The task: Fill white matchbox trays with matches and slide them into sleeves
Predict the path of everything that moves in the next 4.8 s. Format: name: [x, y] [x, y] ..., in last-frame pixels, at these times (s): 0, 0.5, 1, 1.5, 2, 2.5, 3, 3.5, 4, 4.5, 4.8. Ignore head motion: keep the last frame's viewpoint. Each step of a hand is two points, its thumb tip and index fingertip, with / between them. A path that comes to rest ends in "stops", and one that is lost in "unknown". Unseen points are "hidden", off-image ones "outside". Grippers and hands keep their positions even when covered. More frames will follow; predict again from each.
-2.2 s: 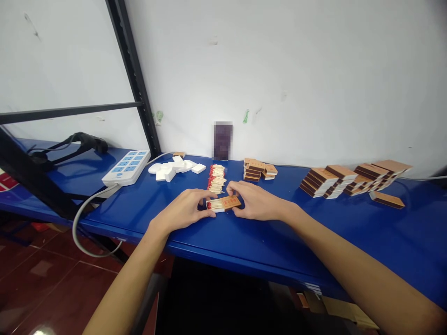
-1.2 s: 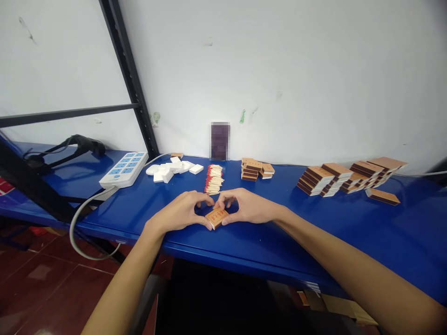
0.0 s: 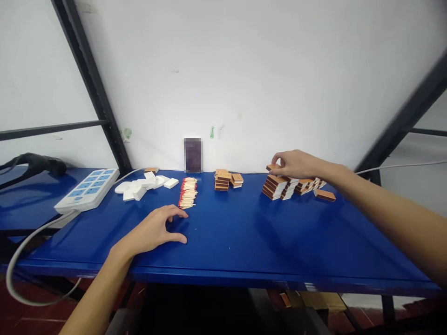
white matchbox tray: [170, 183] [170, 183] [173, 183] [165, 193] [170, 191] [181, 224] [196, 232] stops
orange matchbox sleeve: [223, 175] [223, 175] [223, 176] [225, 195] stops
left hand: [188, 239]/[187, 220] [178, 223]/[180, 209] [174, 188]/[177, 186] [169, 198]/[173, 195] [170, 195]/[174, 187] [173, 229]/[181, 219] [187, 235]/[192, 218] [183, 209]/[184, 210] [184, 210]/[183, 213] [181, 217]/[180, 218] [179, 217]/[178, 219]
right hand: [270, 170]/[275, 167] [266, 173]/[268, 165] [223, 182]/[217, 173] [223, 201]/[215, 190] [218, 202]/[214, 192] [199, 212]/[197, 212] [198, 213]/[199, 216] [195, 214]/[196, 216] [194, 214]/[197, 215] [197, 205]/[198, 208] [201, 211]/[200, 214]

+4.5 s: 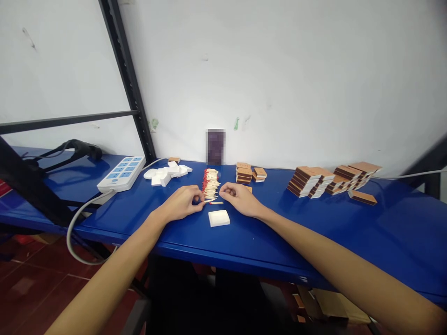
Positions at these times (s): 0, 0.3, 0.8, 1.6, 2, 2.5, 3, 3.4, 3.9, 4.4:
right hand: [220, 193]/[220, 196] [223, 199]/[222, 202] [222, 203]/[222, 205] [216, 199]/[217, 205] [221, 195]/[217, 198] [221, 198]/[212, 199] [221, 199]/[213, 202] [222, 198]/[212, 201] stops

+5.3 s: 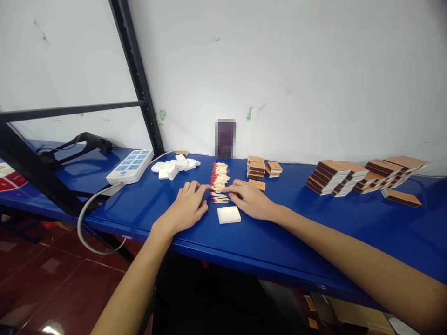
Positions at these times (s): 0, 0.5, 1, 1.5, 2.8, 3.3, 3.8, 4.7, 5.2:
bunch of red-tipped matches: [221, 198] [221, 198] [221, 198] [220, 199] [222, 198] [223, 196] [224, 197] [226, 213] [226, 216]
left hand: [207, 200]/[212, 191] [207, 200]/[212, 193] [208, 201]/[213, 196] [215, 201]/[216, 193] [219, 197]/[218, 200] [220, 198]/[217, 200] [211, 200]/[218, 200] [229, 225]/[228, 216] [229, 226]/[230, 216]
right hand: [230, 193]/[219, 192] [230, 194]/[219, 193] [230, 194]/[221, 195] [224, 198]/[222, 196] [223, 198]/[224, 201] [225, 197]/[227, 200] [227, 196]/[227, 199] [232, 214]/[233, 218] [228, 219]/[230, 221]

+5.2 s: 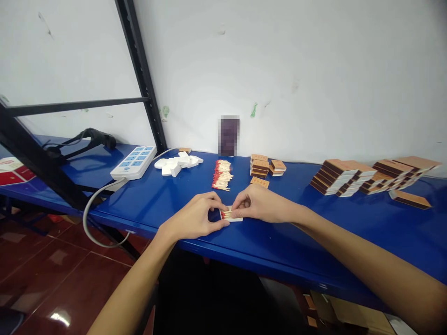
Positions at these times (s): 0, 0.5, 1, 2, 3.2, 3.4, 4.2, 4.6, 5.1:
left hand: [230, 223]/[232, 214] [230, 224]/[230, 217] [230, 221]/[232, 213] [210, 195]/[214, 197] [210, 195]/[215, 189] [210, 195]/[214, 190] [209, 196]/[214, 186] stops
right hand: [230, 216]/[232, 218] [232, 217]/[231, 219] [232, 214]/[233, 217] [229, 191]/[229, 191] [229, 189]/[225, 192] [229, 189]/[225, 191] [232, 190]/[222, 190] [233, 189]/[221, 190] [226, 191]/[222, 192]

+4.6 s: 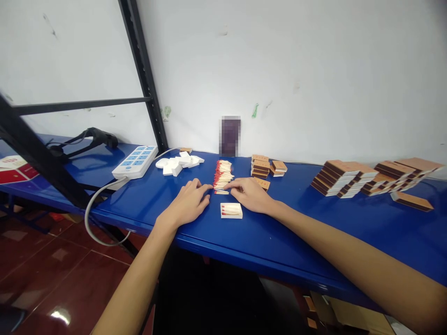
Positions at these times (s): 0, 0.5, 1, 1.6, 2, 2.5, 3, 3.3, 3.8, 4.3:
right hand: [234, 189]/[222, 190] [226, 191]/[223, 192] [226, 192]/[223, 194] [229, 187]/[223, 189] stops

